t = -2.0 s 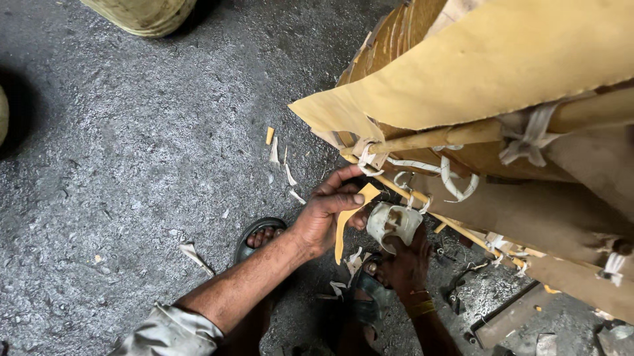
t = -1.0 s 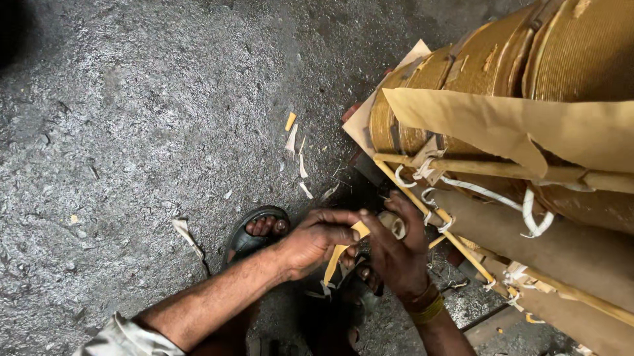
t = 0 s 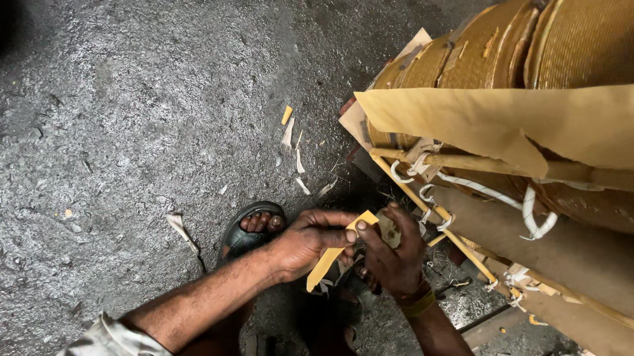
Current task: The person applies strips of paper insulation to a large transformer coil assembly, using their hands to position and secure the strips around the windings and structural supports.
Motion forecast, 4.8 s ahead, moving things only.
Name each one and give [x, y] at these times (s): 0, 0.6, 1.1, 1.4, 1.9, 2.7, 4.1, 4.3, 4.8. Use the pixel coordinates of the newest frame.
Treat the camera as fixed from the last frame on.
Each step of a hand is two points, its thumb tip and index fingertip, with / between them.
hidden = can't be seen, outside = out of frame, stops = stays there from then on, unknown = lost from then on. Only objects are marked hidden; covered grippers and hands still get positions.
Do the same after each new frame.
yellow paper insulation strip: [337, 250] [353, 218] [367, 219] [371, 220] [383, 209] [402, 192] [394, 192] [391, 192] [386, 199]
left hand: [355, 236]/[365, 228] [372, 195]/[383, 175] [386, 195]/[401, 192] [393, 203]/[403, 193] [401, 193]/[404, 194] [399, 194]/[401, 192] [392, 198]/[397, 192] [388, 199]/[393, 193] [383, 212]/[387, 215]
right hand: [373, 229]/[364, 220] [393, 227]/[405, 208] [397, 207]/[404, 194] [410, 206]/[412, 203] [422, 204]/[415, 212] [403, 201]/[410, 196] [394, 206]/[394, 195] [393, 207]/[391, 196] [388, 202]/[393, 188]

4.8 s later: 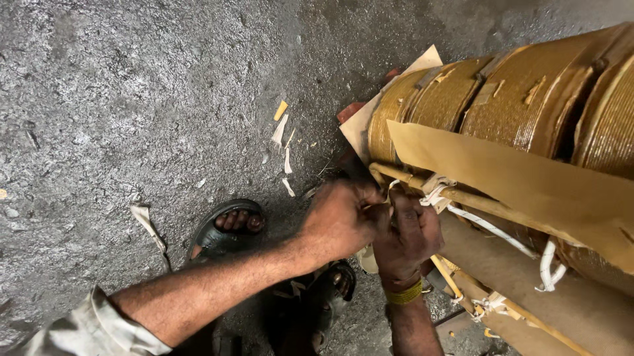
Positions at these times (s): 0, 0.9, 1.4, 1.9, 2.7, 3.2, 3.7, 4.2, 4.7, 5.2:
yellow paper insulation strip: [388, 198] [420, 204] [422, 207] [390, 195] [382, 195] [400, 214] [410, 207] [390, 191] [386, 191] [384, 188]
left hand: [385, 211]/[386, 214] [387, 194]/[390, 188] [388, 194]/[391, 187] [390, 191]/[392, 187] [368, 215]/[371, 213] [375, 200]/[381, 188] [382, 192]/[384, 187] [383, 195]/[390, 184] [382, 196]/[386, 190] [388, 197]/[380, 196]
right hand: [389, 201]/[398, 187] [367, 248]/[379, 231] [369, 226]/[387, 226] [371, 227]/[385, 231] [383, 205]/[392, 192] [392, 197]/[389, 192] [406, 235]/[379, 221] [359, 235]/[377, 231] [347, 250]/[373, 236] [353, 237]/[376, 230]

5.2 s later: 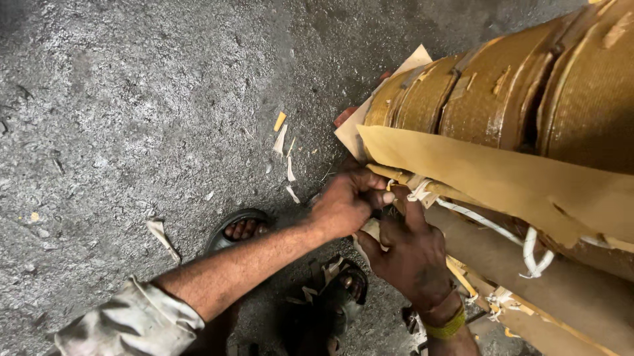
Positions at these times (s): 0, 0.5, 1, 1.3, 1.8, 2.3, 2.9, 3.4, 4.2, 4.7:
yellow paper insulation strip: [388, 189] [389, 200] [385, 192] [395, 208] [398, 209] [381, 187] [395, 192] [386, 193] [378, 190] [377, 212]
left hand: [394, 198]/[386, 197] [388, 217]/[385, 204] [383, 229]/[391, 223] [379, 210]/[387, 195] [383, 201]/[388, 194] [384, 195]/[388, 189] [390, 200]/[396, 195] [386, 204]/[389, 200] [373, 200]/[371, 199] [384, 201]/[384, 200]
right hand: [359, 238]/[382, 231] [403, 218]/[422, 196] [389, 214]/[416, 195] [396, 209]/[410, 200] [401, 222]/[414, 215] [366, 243]/[380, 220] [359, 250]/[384, 242] [371, 245]/[384, 224] [376, 224]/[397, 207] [376, 227]/[396, 212]

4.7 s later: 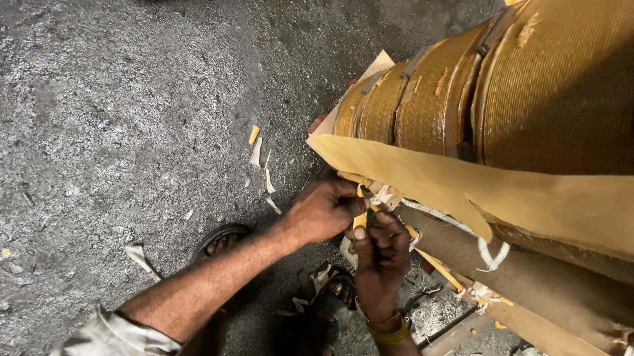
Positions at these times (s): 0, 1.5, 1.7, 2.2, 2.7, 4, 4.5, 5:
yellow paper insulation strip: [361, 217] [355, 188] [357, 190] [362, 192] [363, 198] [361, 208] [367, 213] [363, 197]
left hand: [366, 205]/[367, 204] [361, 199]/[366, 191] [358, 204]/[366, 189] [360, 203]/[365, 192] [361, 208]/[363, 198] [363, 207]/[367, 200] [356, 209]/[366, 199] [367, 208]/[373, 203]
right hand: [360, 232]/[379, 215] [335, 247]/[357, 233] [332, 244]/[355, 224] [325, 255]/[352, 221] [344, 251]/[357, 242] [355, 229]/[375, 227] [379, 227]/[400, 223] [365, 257]/[374, 243]

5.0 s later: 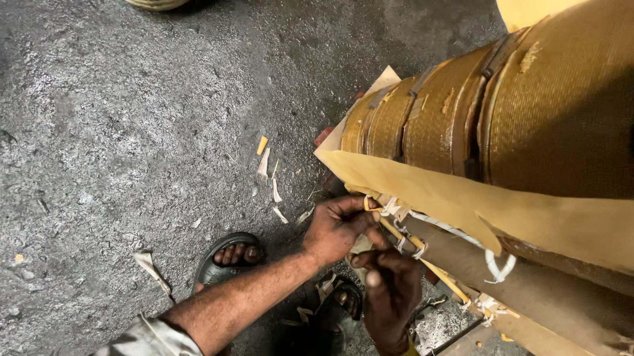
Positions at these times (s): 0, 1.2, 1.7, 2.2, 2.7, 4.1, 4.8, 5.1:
yellow paper insulation strip: [369, 207] [369, 204] [369, 205] [365, 206] [359, 203] [362, 219] [371, 224] [378, 218]
left hand: [374, 218]/[379, 214] [370, 216]/[372, 200] [367, 214]/[367, 199] [359, 211]/[365, 195] [356, 210]/[360, 204] [372, 200]/[374, 207] [375, 205]/[379, 209] [375, 204]/[377, 210]
right hand: [374, 267]/[383, 254] [365, 252]/[377, 253] [354, 263]/[369, 260] [357, 265]/[366, 261] [356, 281]/[367, 264] [364, 240]/[369, 215] [366, 249]/[381, 217] [360, 250]/[370, 218]

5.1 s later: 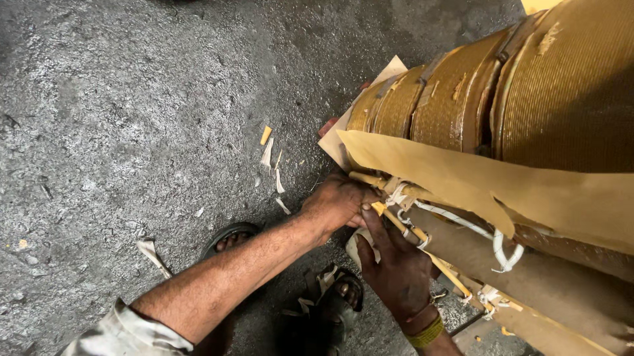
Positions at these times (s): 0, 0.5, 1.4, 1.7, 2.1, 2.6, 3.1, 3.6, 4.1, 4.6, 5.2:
yellow paper insulation strip: [377, 208] [365, 215] [366, 216] [371, 217] [375, 210] [381, 205] [389, 205] [384, 201] [370, 189] [375, 198] [374, 196]
left hand: [375, 194]/[377, 200] [369, 194]/[373, 202] [372, 199]/[375, 206] [372, 199]/[374, 206] [370, 199]/[379, 203] [379, 223]/[382, 211] [384, 219]/[387, 207] [380, 210]/[385, 204] [370, 208]/[377, 188] [362, 211]/[370, 188] [373, 206]/[372, 188]
right hand: [361, 240]/[369, 206] [361, 238]/[374, 205] [360, 241]/[375, 200] [376, 229]/[386, 210] [381, 225]/[385, 212] [391, 215]/[393, 220] [397, 216]/[395, 215] [376, 255]/[375, 239] [354, 253]/[361, 232] [361, 258]/[364, 240] [367, 247]/[368, 237]

